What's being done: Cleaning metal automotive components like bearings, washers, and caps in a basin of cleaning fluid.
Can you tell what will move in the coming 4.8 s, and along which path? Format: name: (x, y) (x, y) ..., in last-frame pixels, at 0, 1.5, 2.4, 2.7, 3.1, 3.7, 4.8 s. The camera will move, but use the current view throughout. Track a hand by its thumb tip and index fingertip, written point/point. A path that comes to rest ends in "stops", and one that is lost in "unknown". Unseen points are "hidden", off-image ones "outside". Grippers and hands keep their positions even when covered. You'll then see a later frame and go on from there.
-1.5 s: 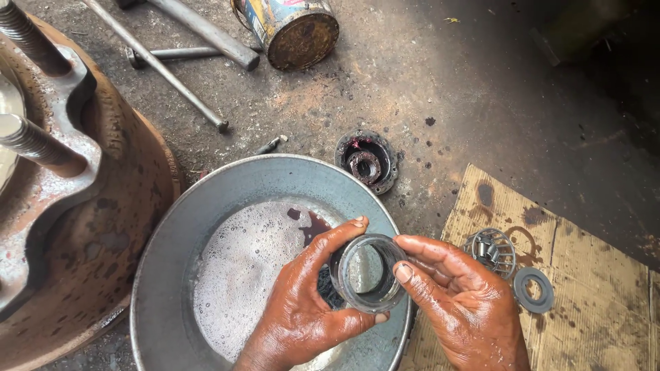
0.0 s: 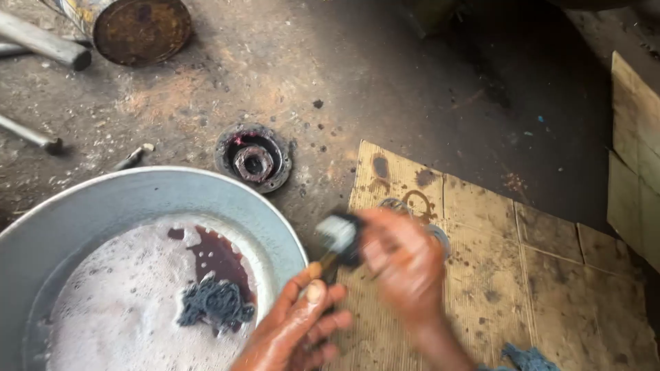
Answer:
dark steel sleeve ring: (342, 239) (446, 219) stops
dark blue cleaning rag: (214, 304) (214, 304) (214, 304) (214, 304) (209, 310) (183, 347) (231, 311)
large hex axle nut: (254, 165) (246, 156) (166, 318) (155, 335) outside (113, 367) outside
perforated lock washer: (254, 163) hidden (151, 323) hidden hidden hidden hidden
left hand: (312, 287)/(317, 275) (130, 276)/(143, 274) (104, 294)/(141, 273) (104, 281)/(109, 268) (67, 319)/(125, 293) (127, 289)/(159, 287) (81, 302)/(124, 276)
right hand: (369, 239)/(367, 215) (261, 166)/(275, 174) (240, 255)/(213, 258) (232, 272)/(206, 271) (211, 323)/(215, 282) (194, 352)/(176, 339) (243, 299)/(232, 277)

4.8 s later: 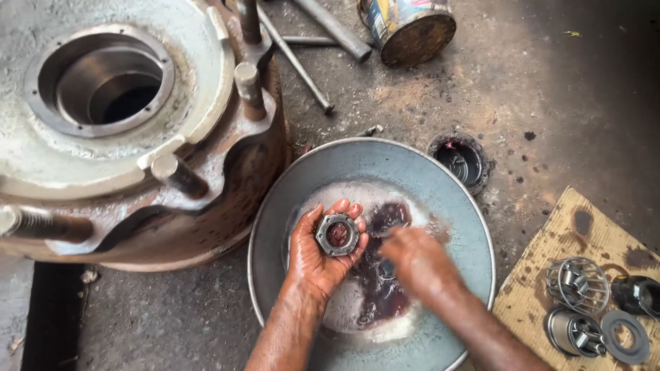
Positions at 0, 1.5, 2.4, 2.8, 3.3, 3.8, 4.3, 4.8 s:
dark blue cleaning rag: (386, 268) (381, 237) (375, 204) (375, 260) (345, 249) (342, 251) (393, 226) (398, 238)
large hex axle nut: (337, 235) (342, 232) (359, 252) (341, 238) (339, 258) (345, 254) (351, 251) (347, 235)
left hand: (318, 208)/(343, 204) (318, 211)/(344, 200) (349, 230)/(369, 230) (324, 216)/(342, 224) (327, 213)/(366, 232) (321, 233)/(341, 235) (336, 212)/(356, 221) (310, 208)/(335, 219)
right hand: (397, 264)/(394, 244) (365, 285)/(363, 254) (377, 209)/(376, 195) (372, 273)/(379, 237) (349, 273)/(338, 240) (342, 257)/(343, 230) (389, 225)/(396, 209) (399, 256)/(397, 241)

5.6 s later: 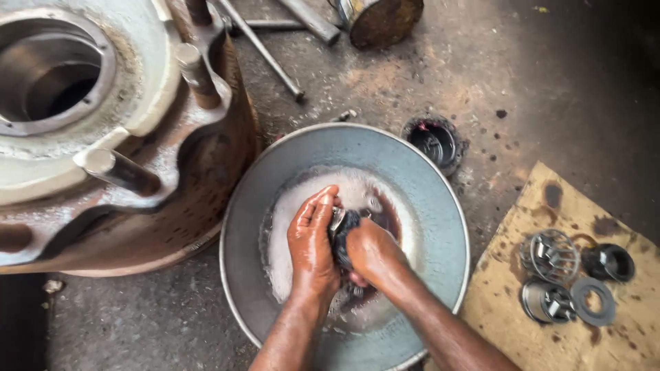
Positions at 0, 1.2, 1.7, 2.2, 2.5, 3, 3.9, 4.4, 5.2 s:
dark blue cleaning rag: (348, 237) (333, 212) (343, 221) (361, 238) (381, 223) (337, 232) (353, 242) (375, 231) (351, 234)
large hex axle nut: (336, 225) hidden hidden (316, 221) (329, 220) (333, 226) (341, 237) (326, 230) hidden
left hand: (331, 199)/(336, 190) (326, 210)/(340, 206) (315, 222)/(327, 197) (293, 208)/(312, 183) (311, 208)/(322, 191) (326, 209)/(334, 194) (345, 200)/(362, 221) (314, 194)/(332, 222) (339, 210)/(364, 221)
right hand: (361, 233)/(366, 241) (338, 221)/(336, 203) (353, 220)/(360, 211) (367, 279)/(359, 242) (387, 237)/(382, 219) (353, 238)/(353, 218) (363, 257)/(355, 251) (376, 265)/(378, 234) (357, 238)/(345, 203)

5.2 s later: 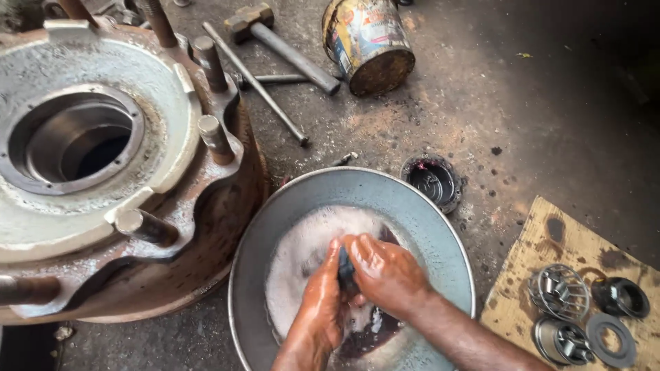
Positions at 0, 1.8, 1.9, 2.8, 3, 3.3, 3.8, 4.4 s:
dark blue cleaning rag: (346, 268) hidden (378, 296) stops
large hex axle nut: hidden (394, 249) (442, 235) (563, 224) (577, 265) stops
bunch of small screws: hidden hidden hidden hidden (427, 193) (432, 186) (440, 173) (310, 272)
right hand: (353, 271)/(339, 238) (380, 252)/(377, 228) (430, 257)/(434, 223) (555, 229)/(569, 217) (473, 194)/(473, 189) (439, 189)/(430, 180) (440, 182)/(443, 174) (374, 225)/(369, 223)

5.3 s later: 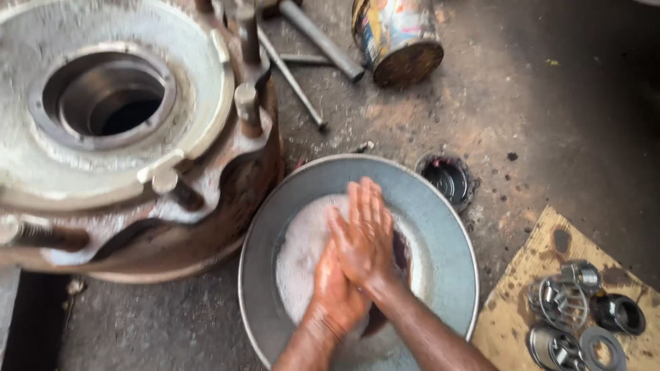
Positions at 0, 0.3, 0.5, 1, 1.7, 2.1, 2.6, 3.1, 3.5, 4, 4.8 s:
bunch of small screws: hidden hidden hidden hidden (354, 257) (353, 261) (354, 250) (380, 250) (375, 255) (369, 250) (500, 240)
left hand: (319, 234)/(354, 213) (324, 227)/(364, 212) (334, 225)/(377, 214) (323, 232)/(368, 221) (336, 226)/(373, 214) (347, 236)/(369, 211) (349, 236)/(365, 207) (374, 247)/(381, 247) (367, 255)/(372, 252) (356, 232)/(371, 226) (352, 227)/(373, 231)
right hand: (329, 230)/(348, 194) (352, 241)/(357, 229) (359, 264)/(349, 265) (345, 239)/(356, 220) (381, 252)/(380, 238) (368, 266)/(371, 260) (360, 268)/(366, 258) (388, 254)/(389, 237) (376, 262)/(373, 251) (374, 256)/(372, 242) (498, 251)/(506, 238)

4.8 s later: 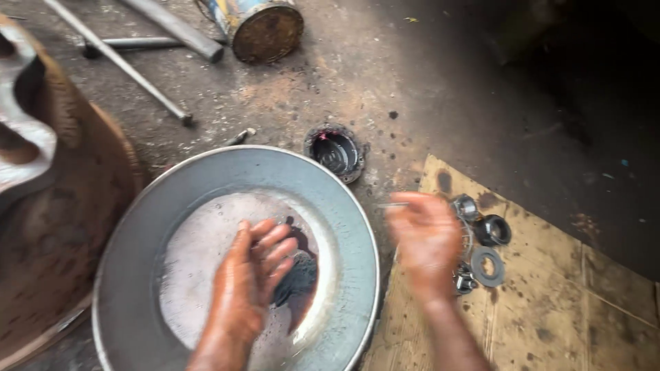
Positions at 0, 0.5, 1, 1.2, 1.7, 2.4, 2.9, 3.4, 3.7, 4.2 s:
dark blue cleaning rag: (295, 278) (295, 278) (295, 278) (295, 278) (288, 275) (290, 273) (237, 267) (257, 286) (240, 267) (264, 262)
perforated lock washer: hidden hidden hidden hidden hidden (228, 261) (248, 282) (242, 267) (237, 259) (241, 254)
bunch of small screws: (393, 205) (480, 256) hidden hidden hidden hidden hidden hidden hidden hidden
left hand: (241, 226)/(271, 224) (210, 237)/(226, 238) (252, 273)/(252, 244) (240, 291)/(256, 262) (238, 282)/(240, 246) (202, 243)/(216, 245) (238, 242)/(264, 239) (211, 235)/(249, 232) (220, 221)/(277, 223) (212, 237)/(233, 221)
right hand: (395, 216)/(399, 201) (482, 252)/(484, 246) (416, 208)/(411, 202) (285, 283)/(267, 244) (295, 287)/(277, 248) (303, 278)/(283, 263) (236, 275)/(228, 249) (255, 291)/(247, 272) (243, 271)/(235, 255) (268, 256)/(280, 247)

